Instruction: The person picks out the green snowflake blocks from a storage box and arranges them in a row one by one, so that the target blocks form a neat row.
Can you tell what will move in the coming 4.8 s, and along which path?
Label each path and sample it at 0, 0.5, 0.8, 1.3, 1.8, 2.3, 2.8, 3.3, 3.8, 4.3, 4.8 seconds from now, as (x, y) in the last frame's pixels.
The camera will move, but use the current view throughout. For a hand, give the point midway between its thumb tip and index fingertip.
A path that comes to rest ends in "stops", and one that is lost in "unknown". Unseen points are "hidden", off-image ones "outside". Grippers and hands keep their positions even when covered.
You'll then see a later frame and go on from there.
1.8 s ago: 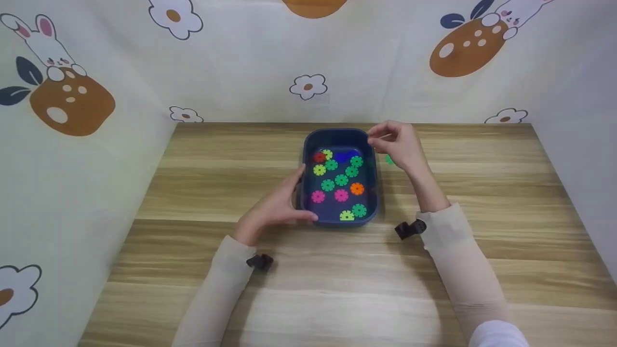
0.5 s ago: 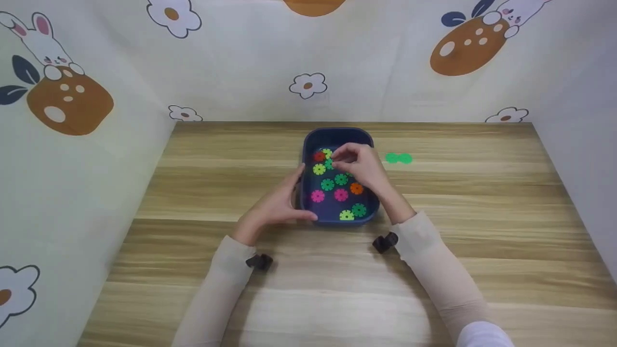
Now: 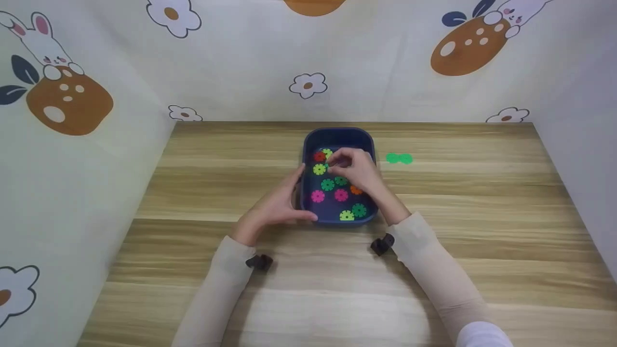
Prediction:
green snowflake block: (327, 185) (327, 185) (327, 185) (329, 192) (327, 194) (325, 188) (327, 179) (334, 170) (344, 159) (357, 150) (375, 142)
right hand: (324, 169) (321, 176) (321, 184) (325, 194) (323, 193) (321, 185) (325, 176) (333, 166) (343, 156) (357, 147) (374, 139)

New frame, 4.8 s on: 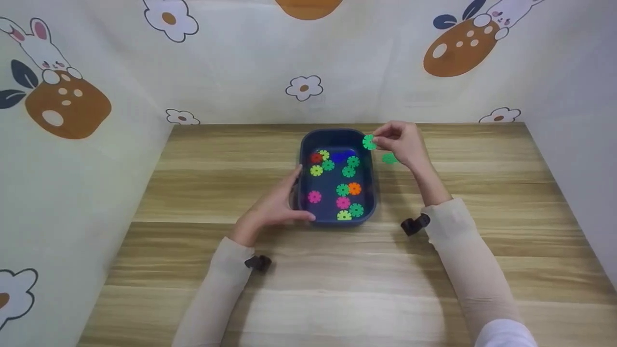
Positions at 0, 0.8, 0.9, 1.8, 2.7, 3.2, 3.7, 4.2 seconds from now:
green snowflake block: (370, 143) (399, 136) (402, 138) (415, 153) (415, 159) stops
right hand: (369, 139) (400, 136) (403, 137) (417, 154) (419, 154) (416, 145) (408, 139) (398, 135)

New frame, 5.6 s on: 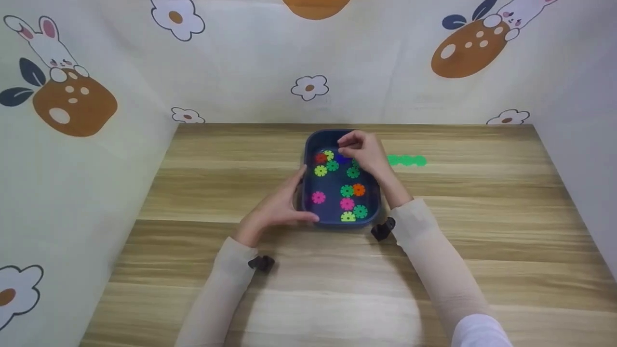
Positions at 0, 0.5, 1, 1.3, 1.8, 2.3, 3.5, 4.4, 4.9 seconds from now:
green snowflake block: (333, 166) (333, 166) (331, 172) (331, 175) (330, 176) (329, 178) (326, 167) (349, 147) (372, 137)
right hand: (336, 149) (329, 158) (328, 170) (328, 175) (327, 178) (326, 177) (325, 163) (349, 144) (373, 135)

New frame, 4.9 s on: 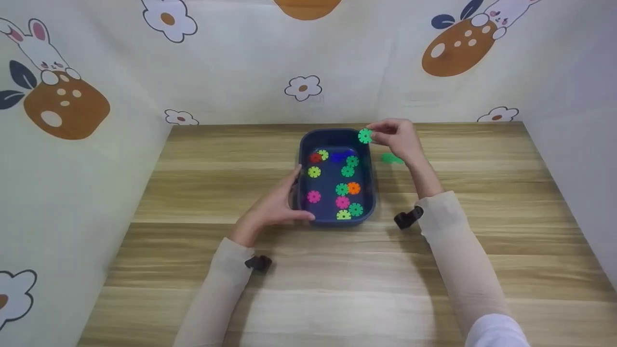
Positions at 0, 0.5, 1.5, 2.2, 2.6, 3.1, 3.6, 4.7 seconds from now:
green snowflake block: (365, 136) (389, 132) (421, 140) (428, 150) (427, 154) (426, 158) stops
right hand: (367, 134) (391, 130) (423, 140) (430, 149) (429, 154) (429, 158) (431, 153) (406, 143)

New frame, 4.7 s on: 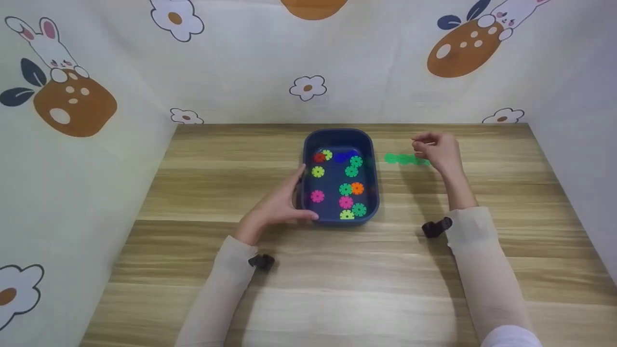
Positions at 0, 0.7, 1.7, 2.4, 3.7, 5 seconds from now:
green snowflake block: (345, 189) (345, 189) (345, 189) (340, 191) (329, 199) (331, 178)
right hand: (410, 144) (382, 144) (340, 163) (328, 185) (326, 200) (329, 176)

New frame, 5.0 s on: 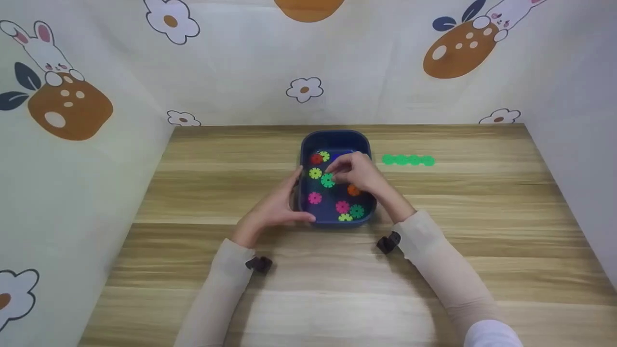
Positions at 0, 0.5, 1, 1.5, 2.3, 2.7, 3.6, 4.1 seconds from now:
green snowflake block: (328, 180) (341, 165) (364, 151) (392, 142) (427, 144) (437, 149) (442, 159) (442, 160)
right hand: (326, 178) (341, 164) (364, 149) (392, 141) (428, 144) (439, 149) (442, 158) (445, 157)

